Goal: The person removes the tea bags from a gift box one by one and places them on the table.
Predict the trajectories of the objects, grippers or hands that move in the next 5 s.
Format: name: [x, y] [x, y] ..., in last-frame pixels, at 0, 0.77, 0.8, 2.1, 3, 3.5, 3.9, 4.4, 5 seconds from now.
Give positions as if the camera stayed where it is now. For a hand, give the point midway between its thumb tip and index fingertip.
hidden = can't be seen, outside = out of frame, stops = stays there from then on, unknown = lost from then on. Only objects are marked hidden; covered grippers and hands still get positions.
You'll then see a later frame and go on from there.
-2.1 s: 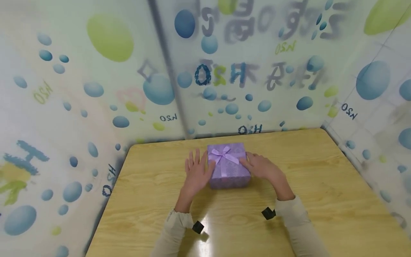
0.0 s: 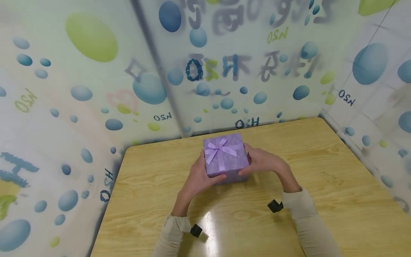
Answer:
purple gift box lid with bow: [225, 155] [224, 152] [224, 152] [176, 163] [170, 172] stops
left hand: [215, 161] [213, 159] [213, 159] [164, 172] [159, 181] [159, 181] [157, 180] [167, 153] [216, 155]
right hand: [234, 158] [233, 157] [232, 157] [189, 169] [181, 179] [181, 180] [180, 180] [188, 184] [239, 146]

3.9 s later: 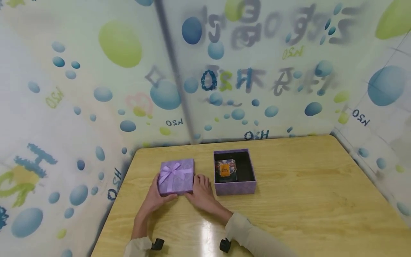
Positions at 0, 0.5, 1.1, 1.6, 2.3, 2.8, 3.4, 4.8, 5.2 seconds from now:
tea bag with orange label: [226, 170] [226, 170] [226, 170] [226, 170] [226, 170] [227, 170] [227, 171] [226, 165] [227, 161]
left hand: [163, 183] [177, 157] [224, 163] [225, 166] stops
right hand: [186, 186] [194, 190] [247, 157] [231, 160] [229, 174] [230, 171] [232, 174] [229, 166] [231, 162]

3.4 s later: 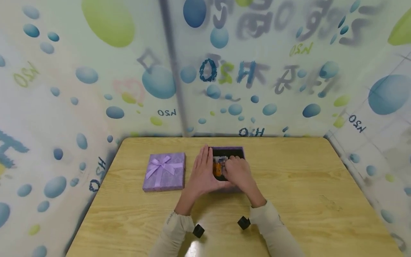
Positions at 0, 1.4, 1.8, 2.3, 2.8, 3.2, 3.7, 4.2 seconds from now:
tea bag with orange label: [220, 168] [219, 162] [221, 158] [233, 153] [240, 151] [243, 150] [248, 147] [251, 145]
right hand: [224, 171] [222, 164] [225, 160] [237, 154] [245, 151] [249, 151] [254, 149] [257, 148]

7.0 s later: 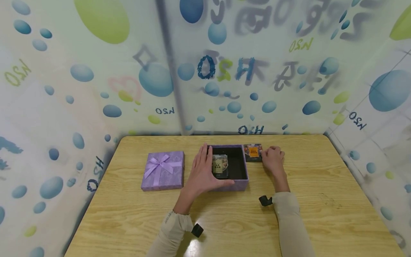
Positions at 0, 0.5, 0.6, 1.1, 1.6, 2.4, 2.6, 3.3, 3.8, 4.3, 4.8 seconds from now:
right hand: [260, 155] [261, 154] [261, 155] [258, 157] [256, 153] [255, 147] [253, 145] [237, 145] [223, 153] [219, 161] [220, 167]

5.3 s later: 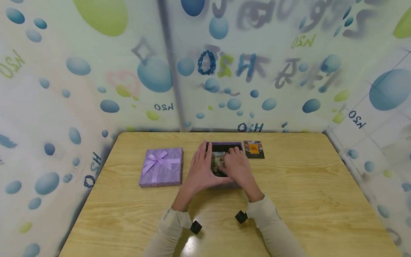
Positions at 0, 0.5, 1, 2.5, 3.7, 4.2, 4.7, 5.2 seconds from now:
tea bag with pale yellow label: [218, 163] [218, 163] [218, 162] [220, 156] [239, 156] [243, 150] [250, 142] [262, 138]
right hand: [220, 167] [221, 169] [221, 167] [222, 160] [247, 155] [249, 150] [257, 143] [269, 139]

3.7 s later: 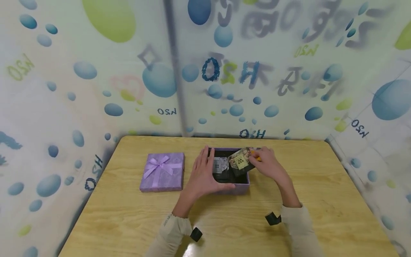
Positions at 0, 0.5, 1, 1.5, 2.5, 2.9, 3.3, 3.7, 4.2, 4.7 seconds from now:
tea bag with pale yellow label: [241, 162] [245, 157] [252, 148] [264, 145] [276, 151] [278, 153] stops
right hand: [249, 162] [251, 156] [259, 149] [271, 146] [283, 151] [284, 153] [284, 154] [281, 159] stops

